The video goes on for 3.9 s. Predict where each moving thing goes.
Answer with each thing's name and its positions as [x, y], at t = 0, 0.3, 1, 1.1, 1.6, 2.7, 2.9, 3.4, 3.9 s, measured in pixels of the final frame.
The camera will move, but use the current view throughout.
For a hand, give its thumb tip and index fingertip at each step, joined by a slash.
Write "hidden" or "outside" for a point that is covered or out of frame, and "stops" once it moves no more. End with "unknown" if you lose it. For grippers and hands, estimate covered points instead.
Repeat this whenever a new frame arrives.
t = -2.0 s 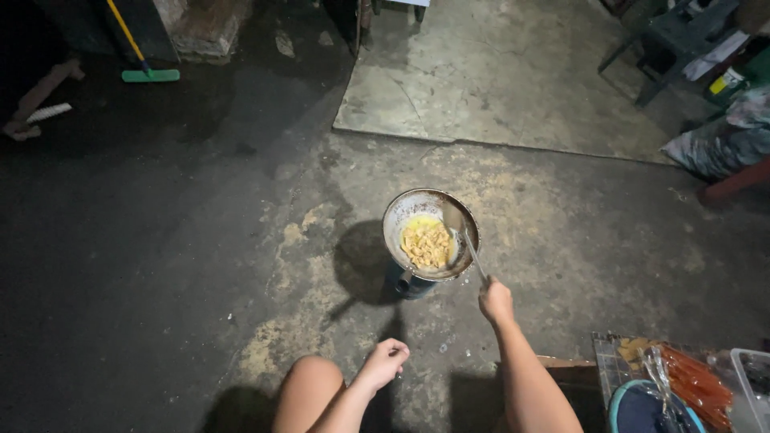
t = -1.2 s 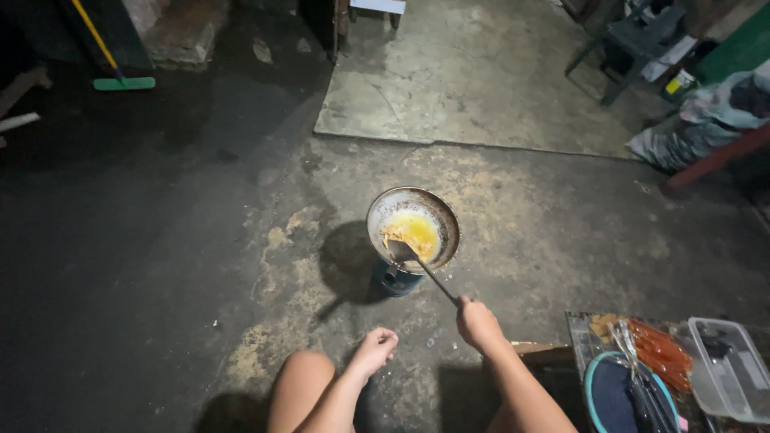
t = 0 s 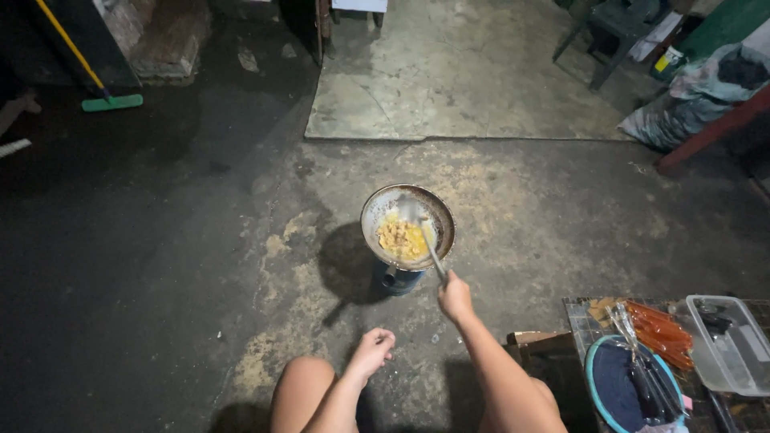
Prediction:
metal spatula: [428, 244] [407, 252] [435, 252] [426, 249] [446, 252] [426, 245] [434, 237] [420, 231] [419, 225]
right hand: [443, 285]/[443, 283] [433, 295]/[430, 287] [445, 283]/[444, 278] [442, 281]/[444, 273] [475, 283]/[465, 271] [439, 270]/[437, 264] [453, 274]/[441, 256] [440, 259]/[428, 248] [446, 260]/[430, 244]

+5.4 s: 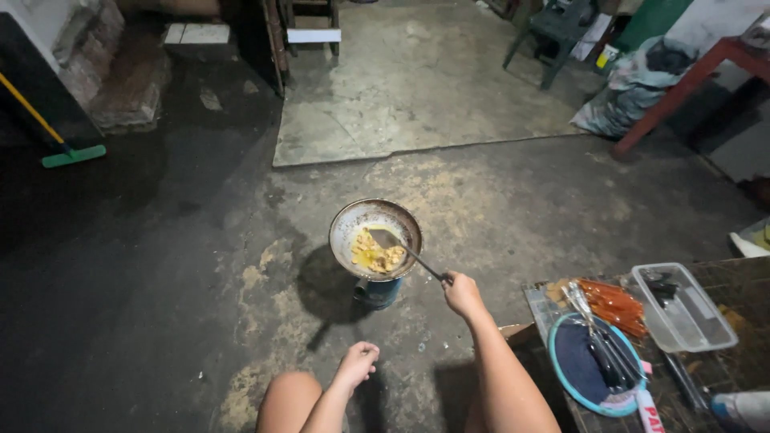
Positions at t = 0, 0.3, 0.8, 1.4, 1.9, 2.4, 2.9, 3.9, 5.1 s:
metal spatula: [415, 257] [425, 272] [422, 279] [421, 276] [422, 275] [427, 276] [429, 269] [434, 276] [546, 294]
left hand: [377, 349]/[379, 351] [386, 362]/[385, 365] [362, 393]/[365, 387] [312, 392]/[324, 384] [309, 390]/[322, 383] [306, 389]/[319, 379] [304, 388]/[318, 379] [305, 387]/[318, 379] [317, 375]/[332, 367]
right hand: [443, 282]/[441, 278] [451, 297]/[447, 293] [454, 308]/[445, 303] [451, 306]/[443, 299] [449, 304]/[444, 297] [459, 307]/[449, 296] [458, 303]/[451, 294] [462, 303]/[455, 294] [571, 363]/[570, 346]

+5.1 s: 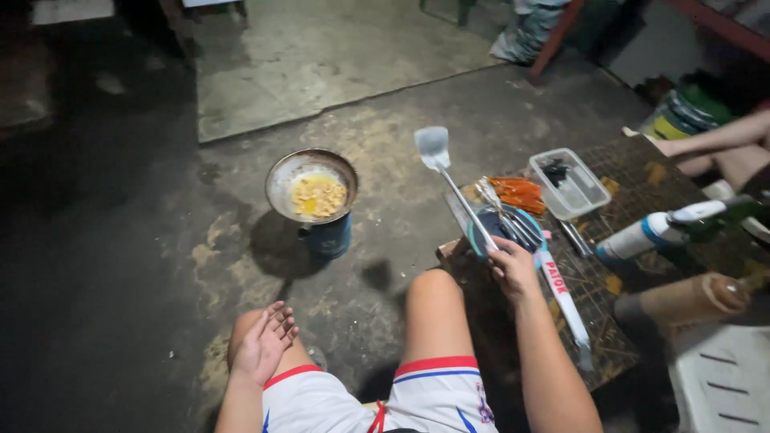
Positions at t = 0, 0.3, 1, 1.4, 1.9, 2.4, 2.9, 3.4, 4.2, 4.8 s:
metal spatula: [461, 198] [478, 214] [485, 216] [483, 215] [488, 223] stops
left hand: [266, 312]/[281, 303] [272, 308]/[287, 301] [279, 309]/[290, 300] [275, 312]/[287, 303] [287, 314]/[298, 309] [289, 309]/[299, 303] [290, 310]/[304, 304] [295, 305]/[305, 303] [271, 312]/[279, 308] [268, 321]/[277, 317]
right hand: [487, 250]/[486, 237] [505, 264]/[507, 256] [507, 271]/[519, 256] [506, 273]/[521, 250] [464, 285]/[468, 268] [411, 328]/[404, 318] [390, 320]/[382, 313] [419, 334]/[412, 324] [423, 327]/[417, 316] [452, 334]/[449, 325]

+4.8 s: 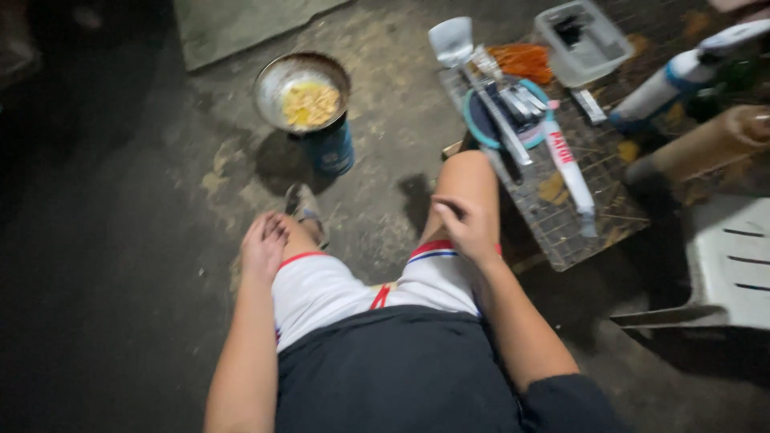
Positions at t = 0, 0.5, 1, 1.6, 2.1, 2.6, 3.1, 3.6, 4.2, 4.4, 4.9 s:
long white PATOK packet of plastic sleeves: [569, 172] [569, 172] [566, 159] [556, 157] [596, 196] [585, 238] [603, 236] [577, 182] stops
narrow clear plastic sleeve: hidden hidden hidden hidden hidden hidden [670, 285] [629, 283] [569, 280] [541, 280] [524, 240]
left hand: [266, 217]/[273, 213] [496, 220]/[504, 203] [583, 216]/[591, 213] [585, 197]/[601, 193] [656, 158]/[657, 161] [642, 207]/[635, 205] [601, 228]/[607, 225] [594, 242]/[621, 220] [580, 266]/[570, 267] [560, 253]/[550, 257] [520, 202]/[516, 210]
right hand: [443, 207]/[440, 199] [590, 239]/[599, 233] [642, 263]/[647, 257] [639, 270]/[635, 263] [668, 253]/[662, 247] [658, 210]/[656, 206] outside [732, 325]/[720, 326] [571, 270]/[571, 279] [541, 270]/[539, 270] [531, 263]/[526, 281]

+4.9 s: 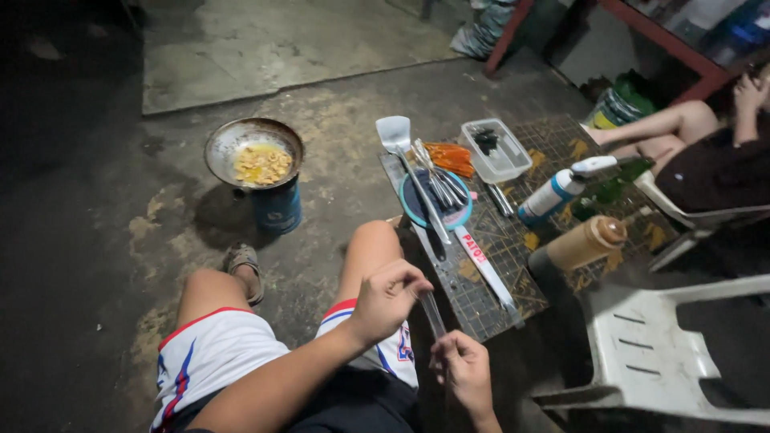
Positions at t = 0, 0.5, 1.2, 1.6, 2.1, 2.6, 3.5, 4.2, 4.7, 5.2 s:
narrow clear plastic sleeve: [433, 316] [427, 303] [429, 326] [420, 344] [462, 349] [460, 336] outside hidden hidden [531, 430]
brown sauce squeeze bottle: [577, 247] [577, 247] [577, 247] [577, 247] [577, 247] [577, 247] [577, 247] [577, 247] [577, 247] [595, 266]
left hand: [428, 282]/[425, 288] [404, 253]/[396, 265] [391, 252]/[408, 251] [402, 262]/[417, 281] [450, 345]/[461, 326] [447, 342]/[448, 340] outside unknown
right hand: [440, 339]/[437, 356] [451, 342]/[446, 362] [445, 352]/[438, 356] [425, 364]/[416, 372] [451, 354]/[458, 323] [468, 337]/[467, 330] [506, 352]/[503, 344] [517, 365]/[513, 356] [583, 285]/[620, 279] [570, 263]/[626, 254]

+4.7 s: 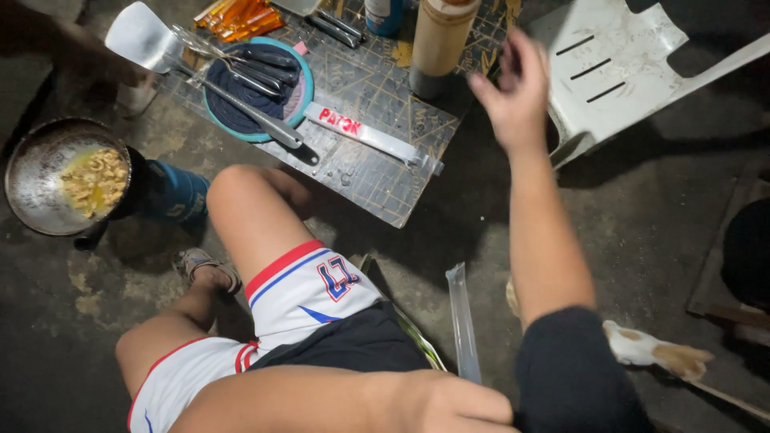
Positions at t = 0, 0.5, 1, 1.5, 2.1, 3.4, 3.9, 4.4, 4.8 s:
narrow clear plastic sleeve: hidden [456, 315] [450, 195] [407, 218] [486, 206] [498, 189] [514, 172] [471, 202] [483, 104]
brown sauce squeeze bottle: [442, 43] [469, 41] [565, 191] [572, 205] [617, 194] outside outside outside [664, 27]
right hand: [472, 73]/[511, 32] [441, 58]/outside [543, 220]/[581, 147] [547, 235]/[561, 164] [579, 245]/[564, 153] outside outside outside [646, 93]/outside

